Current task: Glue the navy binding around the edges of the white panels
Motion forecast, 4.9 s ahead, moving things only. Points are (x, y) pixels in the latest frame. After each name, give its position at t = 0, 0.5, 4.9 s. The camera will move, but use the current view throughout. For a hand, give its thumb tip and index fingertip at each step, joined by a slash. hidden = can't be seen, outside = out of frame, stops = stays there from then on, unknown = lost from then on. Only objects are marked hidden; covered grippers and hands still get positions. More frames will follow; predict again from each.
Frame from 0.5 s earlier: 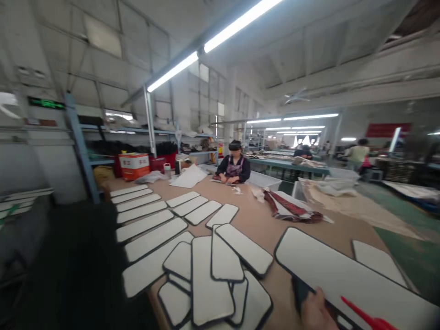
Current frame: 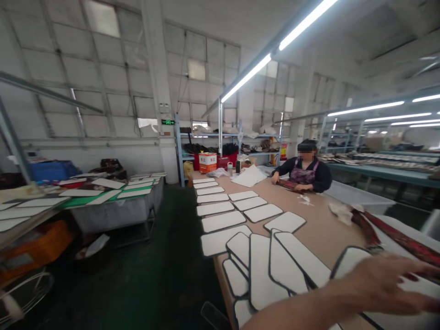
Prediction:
white panel with navy binding: (392, 295) outside hidden

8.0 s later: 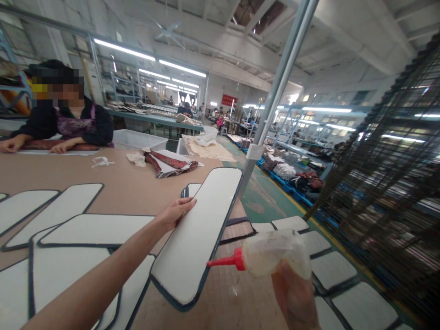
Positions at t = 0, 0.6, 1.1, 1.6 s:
glue bottle with red nozzle: (270, 254) (269, 264) (283, 220) (252, 260)
white panel with navy binding: (198, 234) (199, 221) (215, 236) (208, 222)
left hand: (199, 202)/(202, 201) (197, 198)/(194, 195) (205, 215)/(202, 210) (198, 217)/(192, 204)
right hand: (280, 257)/(283, 235) (282, 260)/(276, 241) (289, 224)/(297, 216) (262, 261)/(264, 242)

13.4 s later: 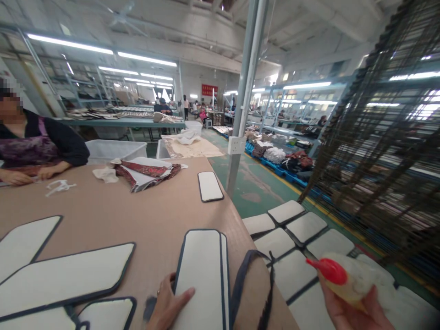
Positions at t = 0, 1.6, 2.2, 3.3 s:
glue bottle with red nozzle: (357, 280) outside hidden hidden
white panel with navy binding: (199, 286) outside outside hidden
left hand: (189, 286)/(173, 273) outside outside unknown

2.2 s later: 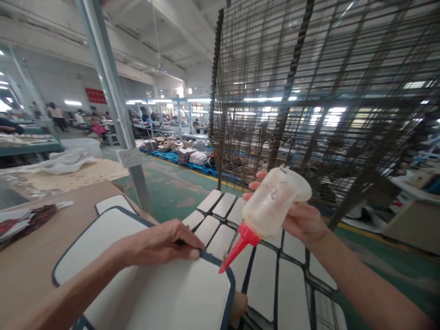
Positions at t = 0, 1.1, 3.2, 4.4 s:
glue bottle with red nozzle: (272, 204) (268, 205) (270, 212) (267, 234)
white panel with navy binding: (144, 280) (157, 297) (106, 327) outside
left hand: (203, 256)/(200, 268) (218, 268)/(221, 272) (180, 246)/(175, 262) (168, 245)/(161, 265)
right hand: (290, 205)/(264, 174) (283, 203)/(259, 181) (285, 220)/(275, 189) (280, 234)/(267, 204)

